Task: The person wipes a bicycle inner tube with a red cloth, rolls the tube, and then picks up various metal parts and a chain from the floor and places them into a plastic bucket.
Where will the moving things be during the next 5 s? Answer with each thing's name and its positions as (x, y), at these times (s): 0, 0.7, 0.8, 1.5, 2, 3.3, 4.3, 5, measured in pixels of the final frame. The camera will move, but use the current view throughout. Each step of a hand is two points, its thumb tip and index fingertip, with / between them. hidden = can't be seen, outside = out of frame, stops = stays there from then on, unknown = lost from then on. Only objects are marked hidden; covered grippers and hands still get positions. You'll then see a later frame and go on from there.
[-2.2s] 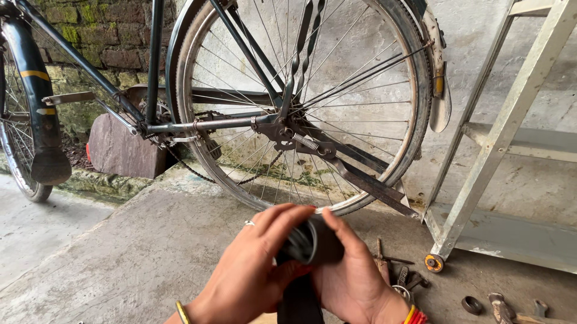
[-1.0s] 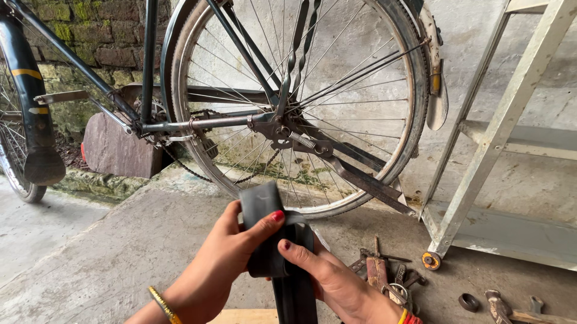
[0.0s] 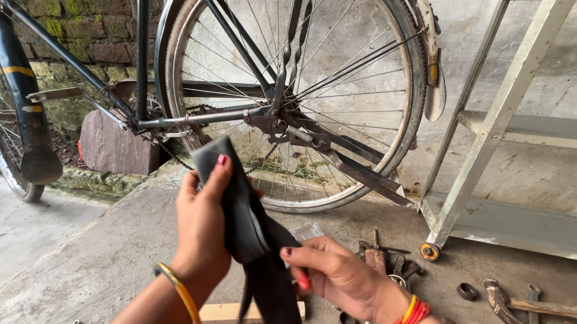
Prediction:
black rubber bicycle inner tube: (243, 216) (243, 209) (254, 207) (281, 217) (286, 223) (274, 224) (284, 259) (287, 245)
left hand: (226, 161)/(228, 168) (242, 151)/(235, 159) (255, 159)/(245, 163) (288, 223)/(256, 152) (294, 241)/(271, 163) (232, 190)/(263, 195) (289, 302)/(290, 259) (295, 273)/(278, 215)
right hand: (289, 252)/(298, 272) (285, 247)/(275, 222) (269, 235)/(255, 221) (295, 228)/(292, 205) (288, 264)/(273, 221) (280, 251)/(278, 191) (292, 243)/(274, 199) (303, 232)/(282, 178)

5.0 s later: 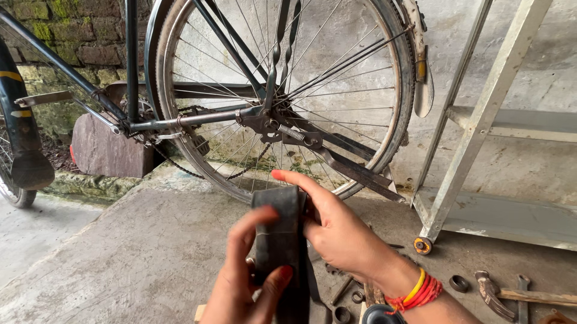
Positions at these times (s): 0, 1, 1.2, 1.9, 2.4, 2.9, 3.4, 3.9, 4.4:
black rubber bicycle inner tube: (278, 238) (270, 223) (283, 209) (292, 227) (293, 236) (288, 235) (291, 231) (297, 225) (294, 243)
left hand: (286, 266)/(268, 210) (274, 251)/(260, 207) (264, 273)/(247, 215) (265, 291)/(280, 273) (277, 219)/(267, 219) (252, 278)/(279, 273) (280, 281)/(299, 260) (295, 234)/(280, 222) (281, 214)/(269, 202)
right hand: (294, 225)/(273, 174) (267, 233)/(265, 201) (291, 196)/(294, 200) (299, 206)/(309, 219) (293, 238)/(291, 228) (291, 221)/(296, 228) (287, 223)/(288, 220) (287, 238)/(279, 213) (307, 255)/(290, 227)

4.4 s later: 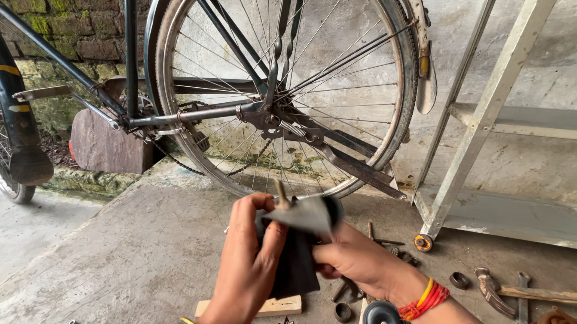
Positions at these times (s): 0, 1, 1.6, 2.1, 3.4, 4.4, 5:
black rubber bicycle inner tube: (296, 241) (286, 245) (310, 258) (296, 254) (287, 243) (303, 232) (303, 258)
left hand: (283, 212)/(271, 200) (253, 226)/(259, 213) (285, 258)/(302, 223) (269, 226)/(285, 191) (265, 245)/(278, 245) (269, 243)/(256, 244) (298, 267)/(296, 245)
right hand: (308, 254)/(291, 226) (282, 250)/(267, 244) (312, 228)/(291, 227) (287, 269)/(283, 244) (299, 245)/(283, 231) (301, 237)/(296, 220) (300, 259)/(301, 246)

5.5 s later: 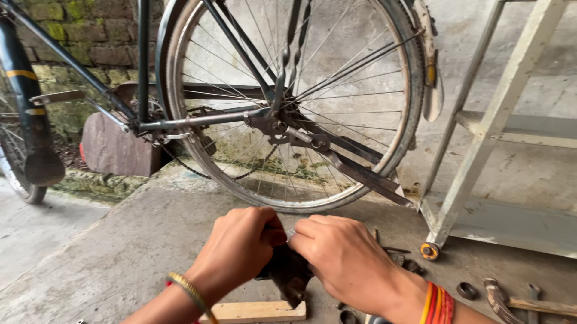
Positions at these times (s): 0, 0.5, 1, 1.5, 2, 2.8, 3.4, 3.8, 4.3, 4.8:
black rubber bicycle inner tube: (288, 268) (284, 257) (281, 193) (287, 204) (299, 214) (294, 264) (289, 255) (293, 262) (299, 264) (300, 269)
left hand: (275, 232)/(276, 233) (283, 257)/(277, 265) (276, 213)/(271, 205) (288, 227)/(277, 222) (292, 225)/(282, 224) (276, 261)/(290, 245) (281, 259)/(282, 232) (282, 246)/(289, 241) (310, 229)/(280, 245) (302, 222)/(288, 246)
right hand: (314, 254)/(304, 250) (298, 269)/(304, 265) (308, 236)/(310, 208) (319, 213)/(324, 185) (322, 225)/(315, 182) (311, 238)/(303, 229) (300, 255)/(294, 237) (302, 253)/(305, 239) (306, 249)/(305, 232) (307, 254)/(317, 241)

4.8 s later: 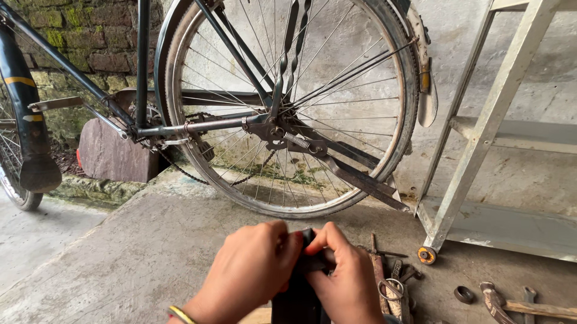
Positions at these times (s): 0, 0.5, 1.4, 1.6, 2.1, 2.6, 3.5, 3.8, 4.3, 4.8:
black rubber bicycle inner tube: (299, 279) (301, 284) (278, 223) (277, 226) (277, 287) (293, 279) (319, 267) (323, 271) (318, 270) (326, 256)
left hand: (302, 232)/(288, 255) (298, 248)/(300, 226) (283, 254)/(297, 248) (280, 256)/(294, 254) (282, 218)/(283, 230) (316, 230)/(312, 223) (299, 240)/(297, 220) (305, 232)/(304, 233) (294, 228)/(294, 218) (317, 202)/(315, 203)
right hand: (307, 263)/(317, 251) (324, 236)/(296, 229) (287, 243)/(272, 218) (278, 245)/(269, 216) (267, 262)/(259, 220) (296, 230)/(283, 225) (334, 237)/(323, 244) (337, 239)/(317, 257) (331, 247)/(318, 219) (314, 297)/(322, 188)

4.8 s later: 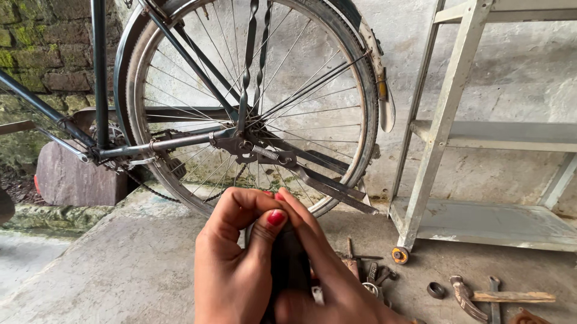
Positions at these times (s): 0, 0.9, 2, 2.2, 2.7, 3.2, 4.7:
black rubber bicycle inner tube: (287, 265) (282, 235) (273, 281) (260, 282) (241, 290) (240, 298) (394, 275)
left hand: (277, 213)/(275, 214) (245, 215)/(242, 218) (253, 209)/(252, 209) (222, 196)/(223, 198) (188, 187)/(184, 182) (218, 192)/(217, 195) (374, 248)/(382, 244)
right hand: (273, 309)/(281, 199) (265, 258)/(269, 204) (276, 243)/(257, 234) (259, 257)/(240, 253) (239, 255)/(211, 239) (241, 257)/(226, 265) (410, 249)/(399, 254)

